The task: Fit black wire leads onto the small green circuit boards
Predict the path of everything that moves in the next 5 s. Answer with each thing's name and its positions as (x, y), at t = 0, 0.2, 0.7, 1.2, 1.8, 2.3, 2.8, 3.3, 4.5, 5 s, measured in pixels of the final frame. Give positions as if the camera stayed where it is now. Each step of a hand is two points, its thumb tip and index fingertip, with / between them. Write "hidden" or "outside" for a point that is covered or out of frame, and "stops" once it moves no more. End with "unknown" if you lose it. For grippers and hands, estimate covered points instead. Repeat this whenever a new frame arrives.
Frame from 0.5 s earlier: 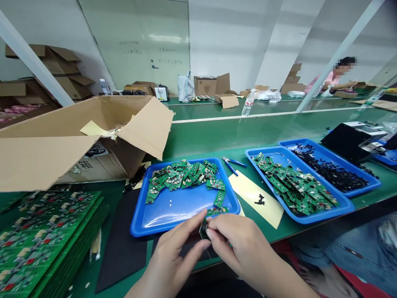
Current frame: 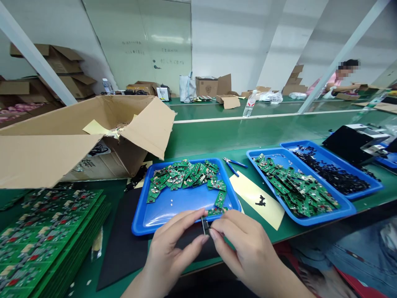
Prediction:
small green circuit board: (205, 225) (204, 225) (202, 222) (206, 231) (205, 226) (211, 242) (259, 193) (304, 182) hidden hidden
left hand: (204, 236)/(208, 213) (200, 231)/(204, 214) (201, 238)/(203, 220) (203, 242)/(208, 220) (201, 231)/(214, 218) (202, 230)/(212, 225) (211, 222)/(207, 200) (206, 222)/(213, 213) (271, 205)/(260, 211) (265, 198)/(262, 195)
right hand: (217, 229)/(213, 241) (215, 238)/(216, 258) (209, 240)/(215, 256) (213, 235)/(219, 251) (212, 225)/(212, 240) (228, 210)/(224, 217) (265, 200)/(269, 190) (295, 178)/(298, 172) (267, 224)/(257, 206) (269, 217)/(262, 211)

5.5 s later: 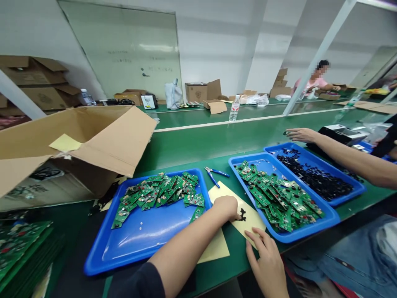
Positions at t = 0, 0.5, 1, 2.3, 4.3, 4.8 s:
small green circuit board: (197, 214) (197, 214) (197, 214) (197, 214) (198, 215) (171, 239)
black foam sheet: (183, 277) (183, 277) (183, 277) outside outside outside
left hand: (243, 212)/(240, 207) (145, 261)/(136, 280) (111, 293)/(114, 285) outside (201, 222)/(196, 216) (168, 242)/(176, 255)
right hand: (248, 242)/(244, 234) (244, 253)/(240, 246) outside (125, 297)/outside unknown

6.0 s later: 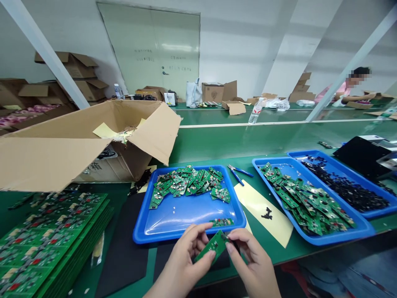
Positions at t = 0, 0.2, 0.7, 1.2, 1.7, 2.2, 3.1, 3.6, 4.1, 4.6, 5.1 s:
small green circuit board: (212, 249) (213, 262) (210, 247) (212, 250) (217, 257) (215, 255) (210, 272) (209, 237) (218, 247) (213, 247) (211, 246)
long thin black strip: (232, 243) (227, 243) (224, 244) (223, 241) (224, 241) (233, 246) (262, 242) (257, 243) (239, 236) (218, 244) (216, 245)
left hand: (214, 253)/(218, 234) (226, 262)/(226, 250) (221, 248)/(220, 244) (221, 250)/(225, 247) (220, 242)/(228, 240) (220, 238)/(227, 246) (223, 253)/(218, 275) (207, 241)/(218, 237) (207, 248)/(224, 230) (198, 244)/(210, 236) (195, 245)/(205, 238)
right hand: (229, 244)/(228, 242) (230, 247)/(224, 248) (229, 254)/(221, 231) (229, 249)/(222, 252) (228, 249)/(221, 252) (226, 246)/(220, 243) (231, 266)/(220, 263) (293, 247)/(320, 226) unknown

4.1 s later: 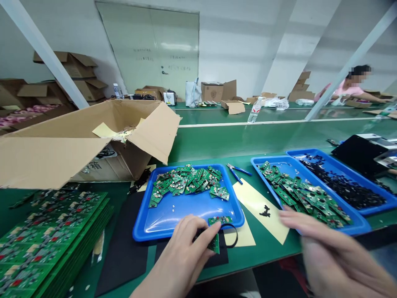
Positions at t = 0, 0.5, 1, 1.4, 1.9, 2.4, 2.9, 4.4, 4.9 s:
small green circuit board: (214, 243) (209, 242) (207, 241) (209, 245) (205, 243) (212, 251) (206, 238) hidden (210, 241)
long thin black strip: (236, 233) (215, 241) (213, 242) (215, 242) (211, 242) (215, 248) (208, 237) (250, 231) (226, 267)
left hand: (204, 245)/(221, 227) (195, 241)/(207, 233) (193, 241)/(203, 235) (203, 246)/(207, 234) (198, 240)/(206, 233) (204, 249)/(212, 237) (203, 241)/(217, 229) (195, 243)/(216, 234) (196, 246)/(208, 233)

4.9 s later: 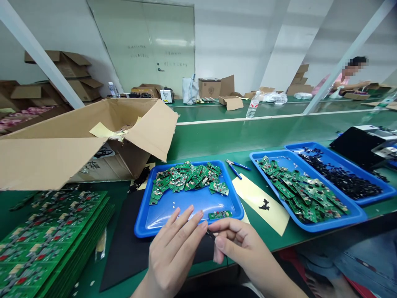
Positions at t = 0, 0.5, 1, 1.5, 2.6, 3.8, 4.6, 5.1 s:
small green circuit board: (210, 234) (208, 234) (206, 228) (207, 226) (226, 239) hidden hidden hidden
small green circuit board: (220, 214) (220, 214) (220, 214) (220, 214) (220, 214) (213, 211) (202, 234) (206, 237)
long thin black strip: (225, 258) (226, 259) (227, 237) (224, 236) (239, 233) (250, 206) (216, 224) (213, 226)
left hand: (196, 239)/(208, 227) (202, 237)/(206, 221) (205, 238)/(213, 212) (204, 229)/(212, 214) (224, 226)/(224, 223) (211, 211)/(210, 211) (210, 223)/(211, 236) (213, 226)/(217, 231)
right hand: (213, 238)/(206, 234) (211, 235)/(210, 238) (212, 230)/(209, 237) (213, 226)/(209, 226) (232, 243)/(237, 230) (255, 208)/(249, 204) (223, 228)/(210, 222) (218, 232)/(209, 207)

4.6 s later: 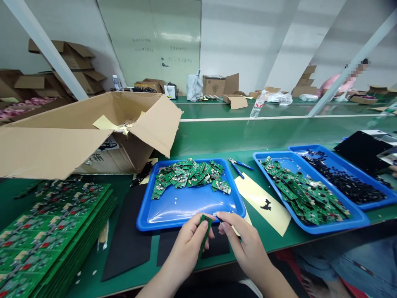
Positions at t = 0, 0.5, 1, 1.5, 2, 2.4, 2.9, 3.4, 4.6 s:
small green circuit board: (205, 230) (209, 233) (210, 232) (212, 225) (215, 230) (215, 233) (213, 227) (210, 222) (208, 230)
long thin black strip: (219, 220) (216, 222) (215, 220) (215, 220) (216, 223) (220, 235) (227, 228) (233, 221) (236, 222)
left hand: (213, 220)/(213, 232) (216, 222)/(220, 228) (215, 220)/(220, 230) (214, 218)/(215, 234) (217, 225)/(215, 244) (219, 230)/(215, 251) (218, 232)/(218, 250) (205, 232)/(218, 208) (205, 231)/(206, 220)
right hand: (226, 225)/(213, 219) (221, 228)/(213, 203) (219, 226)/(212, 199) (221, 221)/(213, 203) (225, 222)/(213, 216) (226, 224)/(218, 229) (226, 232)/(214, 234) (336, 214)/(344, 201) (212, 230)/(212, 233)

